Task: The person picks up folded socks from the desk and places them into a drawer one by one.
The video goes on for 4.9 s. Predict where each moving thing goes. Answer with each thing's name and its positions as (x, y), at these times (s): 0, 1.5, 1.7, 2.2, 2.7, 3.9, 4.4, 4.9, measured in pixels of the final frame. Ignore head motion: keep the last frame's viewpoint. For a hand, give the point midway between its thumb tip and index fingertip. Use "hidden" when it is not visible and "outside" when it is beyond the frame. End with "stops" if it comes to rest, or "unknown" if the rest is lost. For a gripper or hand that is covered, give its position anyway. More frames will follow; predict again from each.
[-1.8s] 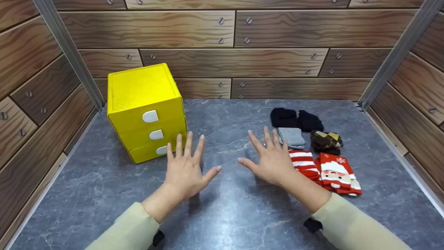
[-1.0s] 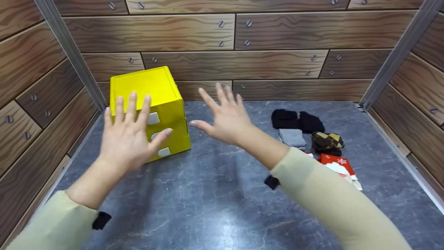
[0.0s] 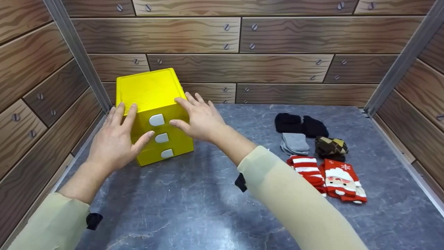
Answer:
yellow three-drawer cabinet: (154, 116) hidden (221, 110) (232, 110) hidden (245, 108) stops
yellow drawer with white handle: (154, 121) hidden (222, 115) (234, 115) hidden (247, 114) stops

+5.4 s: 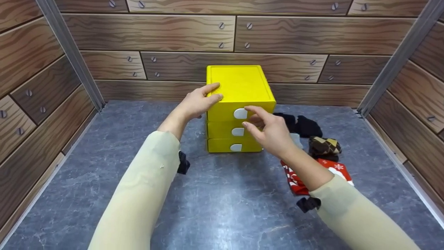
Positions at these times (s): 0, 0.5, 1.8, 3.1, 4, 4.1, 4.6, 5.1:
yellow drawer with white handle: (240, 112) (240, 113) (242, 117) (244, 126) (245, 129) stops
right hand: (250, 120) (246, 120) (248, 131) (251, 147) (253, 152) (253, 152) (253, 157) (255, 160)

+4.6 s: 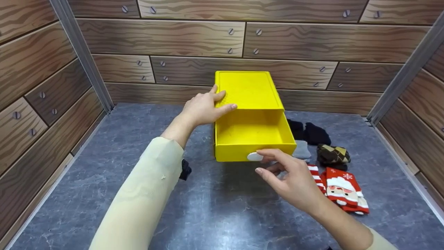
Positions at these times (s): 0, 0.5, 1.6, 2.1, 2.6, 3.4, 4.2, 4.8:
red Santa socks: (345, 190) (345, 190) (345, 190) (345, 190) (345, 190) (342, 189) (341, 189) (341, 170)
right hand: (261, 164) (263, 167) (344, 159) (350, 170) (347, 176) (345, 179) (352, 177) (355, 159)

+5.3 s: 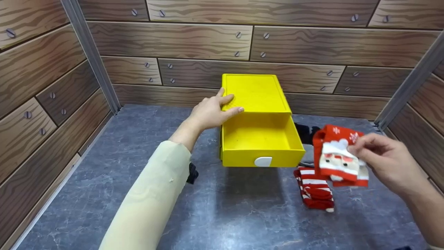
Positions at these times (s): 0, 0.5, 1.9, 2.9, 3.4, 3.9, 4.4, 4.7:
red Santa socks: (341, 156) (315, 129) (252, 133) (242, 137) stops
right hand: (354, 152) (324, 125) (258, 130) (248, 137) (251, 134) (265, 127) (303, 110) (329, 111)

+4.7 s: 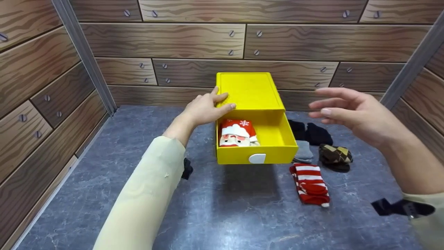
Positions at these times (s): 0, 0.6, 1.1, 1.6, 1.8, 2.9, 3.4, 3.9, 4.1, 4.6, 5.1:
red and white striped socks: (310, 184) (310, 184) (310, 184) (310, 184) (310, 184) (310, 184) (311, 184) (314, 185) (317, 184) (315, 181) (318, 175)
right hand: (321, 107) (335, 134) (326, 155) (323, 165) (320, 166) (314, 172) (313, 172) (318, 174) (321, 173) (326, 169) (333, 167)

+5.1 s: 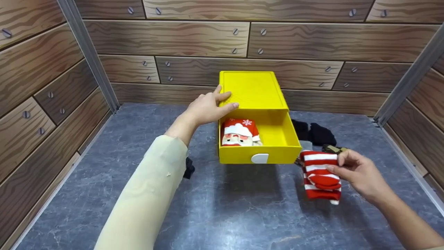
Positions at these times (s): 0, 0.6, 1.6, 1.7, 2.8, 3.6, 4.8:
red and white striped socks: (321, 176) (331, 149) (291, 112) (287, 112) (268, 123) (270, 127) (271, 131)
right hand: (336, 169) (343, 146) (304, 111) (300, 111) (277, 124) (279, 129) (280, 134)

